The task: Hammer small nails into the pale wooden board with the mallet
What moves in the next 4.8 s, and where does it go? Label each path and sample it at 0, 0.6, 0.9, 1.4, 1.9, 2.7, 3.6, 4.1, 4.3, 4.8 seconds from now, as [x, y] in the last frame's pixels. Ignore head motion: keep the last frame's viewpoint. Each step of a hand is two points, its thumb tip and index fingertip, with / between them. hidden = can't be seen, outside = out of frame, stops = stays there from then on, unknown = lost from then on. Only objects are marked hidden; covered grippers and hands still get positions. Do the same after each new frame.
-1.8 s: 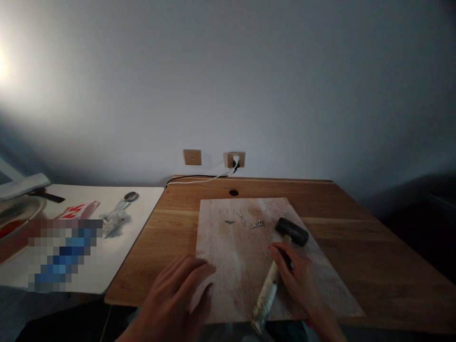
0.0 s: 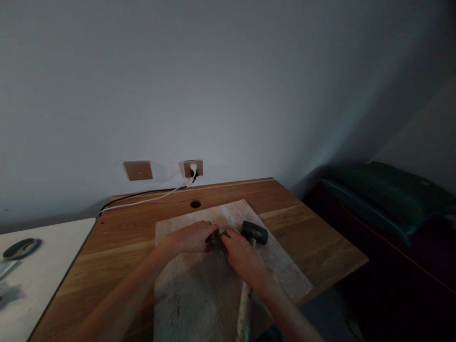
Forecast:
left hand: [208, 248]/[212, 243] [209, 246]/[213, 244] [209, 251]/[214, 244] [211, 254]/[214, 246] [203, 243]/[210, 247] [204, 241]/[208, 242] [203, 235]/[208, 238] [199, 244]/[206, 245] [205, 246]/[209, 246] [207, 246]/[210, 247]

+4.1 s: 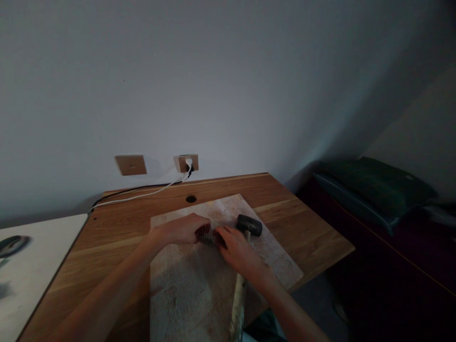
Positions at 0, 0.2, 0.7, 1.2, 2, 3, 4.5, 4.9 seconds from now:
left hand: [194, 238]/[201, 238] [200, 239]/[204, 239] [202, 239]/[206, 239] [203, 248]/[205, 242] [205, 247]/[207, 244] [207, 247]/[210, 243] [204, 244]/[205, 242] [204, 244]/[205, 240]

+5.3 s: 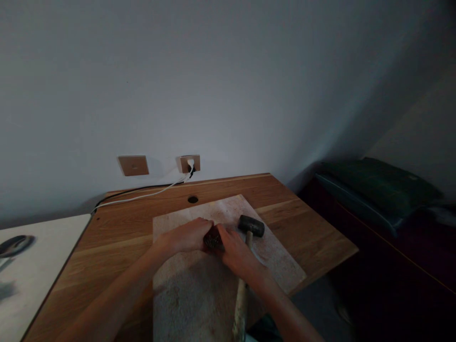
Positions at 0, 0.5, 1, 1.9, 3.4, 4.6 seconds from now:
bunch of small nails: [213, 241] [212, 241] [213, 241] [212, 241] [213, 232] [213, 233]
left hand: [210, 252]/[211, 242] [209, 250]/[211, 242] [211, 248]/[213, 241] [210, 248]/[213, 240] [211, 244]/[215, 238] [213, 242]/[214, 241]
right hand: [220, 248]/[212, 233] [219, 248]/[211, 234] [219, 247]/[208, 234] [219, 248]/[209, 236] [216, 247]/[204, 240] [223, 244]/[210, 242]

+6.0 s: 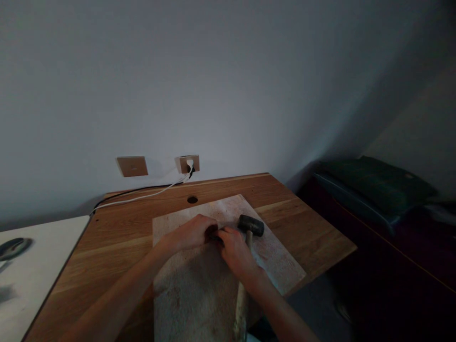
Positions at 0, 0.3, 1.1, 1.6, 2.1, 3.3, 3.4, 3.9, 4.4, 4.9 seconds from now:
bunch of small nails: [214, 233] [213, 233] [214, 230] [214, 229] [215, 229] [216, 221] [219, 219] [226, 214] [219, 224] [213, 231]
left hand: [210, 237]/[214, 240] [211, 238]/[214, 240] [210, 238]/[218, 236] [209, 238]/[220, 236] [206, 235]/[215, 237] [217, 232]/[221, 222] [220, 228]/[222, 218] [223, 216]/[231, 209] [226, 230]/[239, 207] [205, 241]/[211, 239]
right hand: [222, 241]/[210, 238] [223, 240]/[212, 240] [219, 240]/[213, 240] [223, 240]/[212, 236] [221, 237]/[211, 235] [219, 224]/[218, 222] [222, 220]/[223, 217] [231, 213]/[233, 210] [237, 211]/[236, 207] [230, 237]/[225, 246]

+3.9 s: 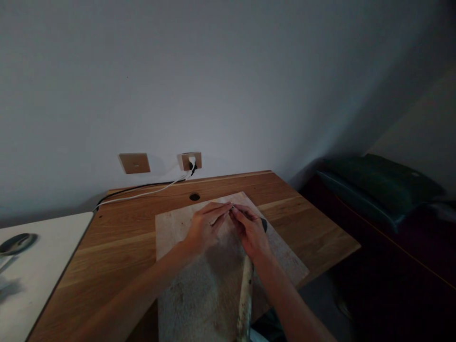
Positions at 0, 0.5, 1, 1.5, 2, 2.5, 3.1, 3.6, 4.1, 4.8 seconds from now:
bunch of small nails: [229, 212] [222, 221] [216, 229] [218, 226] [223, 223] [222, 230] [219, 227] [220, 231] [218, 229] [216, 226]
left hand: [226, 214]/[234, 207] [230, 227]/[242, 205] [208, 238]/[214, 236] [212, 232]/[221, 234] [223, 230]/[228, 225] [222, 235]/[226, 234] [221, 235]/[225, 232] [223, 239]/[222, 239] [221, 237]/[221, 236] [215, 230]/[219, 232]
right hand: [234, 211]/[236, 207] [240, 209]/[239, 205] [232, 235]/[227, 243] [232, 233]/[224, 236] [231, 229]/[223, 227] [230, 233]/[226, 237] [232, 235]/[226, 240] stops

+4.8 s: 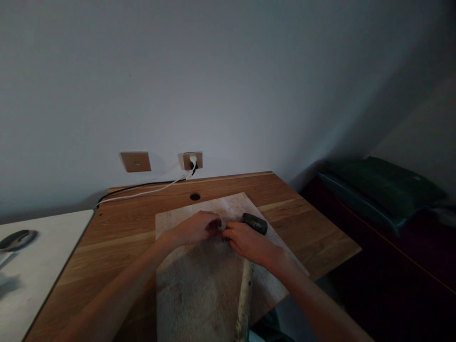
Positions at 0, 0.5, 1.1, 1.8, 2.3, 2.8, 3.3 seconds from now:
bunch of small nails: [216, 226] [214, 224] [211, 222] [207, 219] [204, 215] stops
single small nail: [225, 239] [227, 241] [227, 241] [226, 245] [224, 246] [206, 254] [203, 242]
left hand: [215, 230]/[219, 232] [214, 229]/[218, 228] [213, 225]/[215, 224] [211, 223]/[211, 221] [208, 219]/[208, 218] stops
right hand: [231, 239]/[224, 244] [231, 240]/[226, 245] [230, 241]/[224, 245] [230, 242]/[226, 248] [228, 242]/[221, 248] [210, 252]/[204, 254] [206, 245]/[201, 247]

